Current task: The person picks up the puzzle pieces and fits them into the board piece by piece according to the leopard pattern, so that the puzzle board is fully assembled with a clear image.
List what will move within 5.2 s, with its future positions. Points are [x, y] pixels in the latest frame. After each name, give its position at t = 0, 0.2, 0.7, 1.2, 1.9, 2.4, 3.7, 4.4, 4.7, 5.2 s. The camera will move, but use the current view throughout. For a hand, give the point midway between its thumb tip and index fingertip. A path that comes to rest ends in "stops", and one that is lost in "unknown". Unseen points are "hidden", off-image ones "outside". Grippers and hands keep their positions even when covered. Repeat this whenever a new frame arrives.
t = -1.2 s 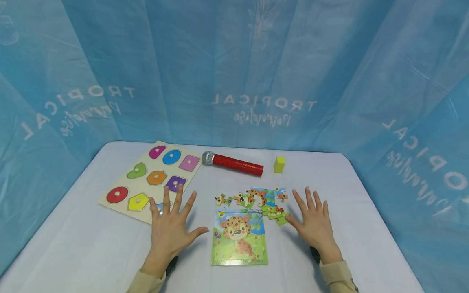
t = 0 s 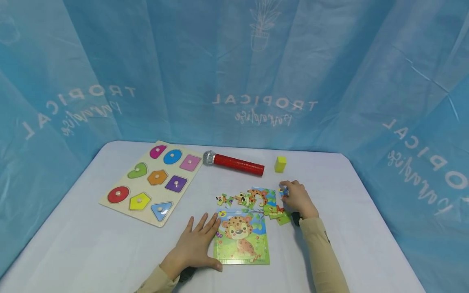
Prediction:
jigsaw piece with sky and leopard ear: [284, 193] [286, 194] [286, 195] [281, 198] [241, 203] [227, 221] stops
right hand: [276, 191] [278, 195] [278, 193] [278, 188] [241, 196] [224, 214] [227, 216] [253, 191] [254, 191] [257, 187]

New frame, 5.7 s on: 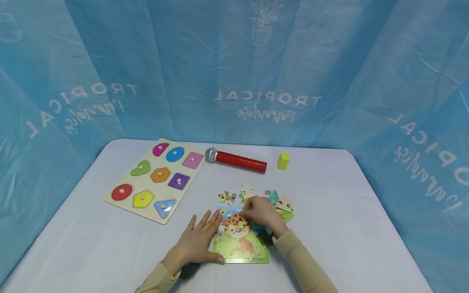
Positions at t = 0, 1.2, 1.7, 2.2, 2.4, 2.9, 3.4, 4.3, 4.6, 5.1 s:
blue jigsaw piece with leaves: [272, 196] [279, 196] [283, 196] [285, 189] [283, 191] [269, 204] [255, 219] stops
jigsaw piece with leopard cheek and grass: [227, 197] [227, 197] [227, 197] [227, 197] [227, 197] [227, 197] [227, 197] [227, 197] [227, 197] [238, 192]
right hand: [237, 213] [271, 195] [276, 197] [280, 184] [280, 184] [263, 198] [250, 213] [244, 202] [226, 196] [231, 192]

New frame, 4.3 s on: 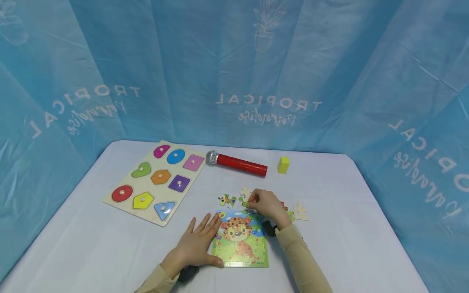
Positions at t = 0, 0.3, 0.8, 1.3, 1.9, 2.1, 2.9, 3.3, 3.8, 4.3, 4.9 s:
jigsaw piece with leopard cheek and grass: [227, 200] [227, 200] [238, 195] [270, 204] [233, 230] [229, 239] [228, 236] stops
right hand: [243, 205] [226, 199] [231, 195] [268, 201] [235, 225] [234, 237] [226, 237] [226, 241] [240, 200] [253, 196] [249, 202]

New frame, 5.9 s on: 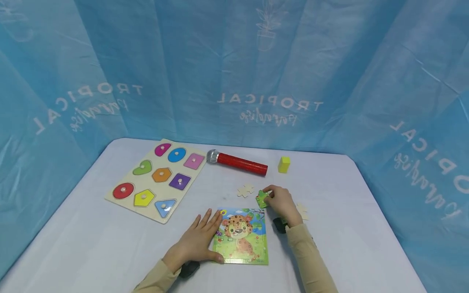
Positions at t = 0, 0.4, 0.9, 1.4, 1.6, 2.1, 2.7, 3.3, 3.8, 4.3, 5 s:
green grass corner jigsaw piece: [262, 199] [242, 227] [228, 248] [228, 248] [224, 244] stops
jigsaw piece with leopard body: [281, 208] [281, 208] [281, 208] [281, 208] [281, 208] [283, 211] [246, 227] [237, 242] stops
right hand: [258, 196] [241, 221] [227, 240] [224, 240] [229, 230] [278, 208] [244, 223] [230, 240] [232, 239] [276, 214] [276, 211]

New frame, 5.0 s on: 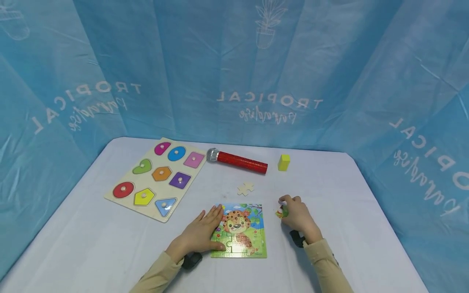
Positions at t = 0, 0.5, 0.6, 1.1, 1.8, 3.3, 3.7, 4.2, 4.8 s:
green jigsaw piece with orange patch: [283, 211] [278, 209] [276, 210] [258, 233] [255, 240] [254, 244] stops
jigsaw piece with leopard face: [245, 189] [245, 189] [245, 189] [245, 189] [245, 189] [245, 191] [246, 191] [253, 199] [260, 192]
right hand: [277, 209] [271, 207] [267, 209] [250, 229] [246, 239] [243, 188] [244, 191] [251, 196] [251, 188]

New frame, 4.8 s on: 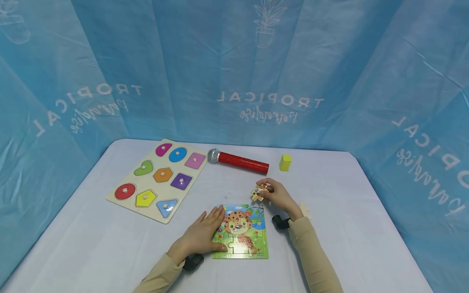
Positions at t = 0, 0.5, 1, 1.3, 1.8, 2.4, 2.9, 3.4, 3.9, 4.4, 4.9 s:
jigsaw piece with leopard face: [261, 192] [256, 195] [256, 192] [253, 201] [245, 215] [241, 221] [241, 227] stops
cream-backed edge jigsaw piece: [306, 211] [306, 211] [306, 211] [306, 211] [306, 211] [306, 211] [306, 211] [306, 211] [303, 209] [295, 201] [289, 200]
right hand: [253, 188] [254, 191] [252, 190] [249, 197] [242, 210] [236, 218] [234, 221] [240, 212] [294, 206] [289, 201] [281, 201]

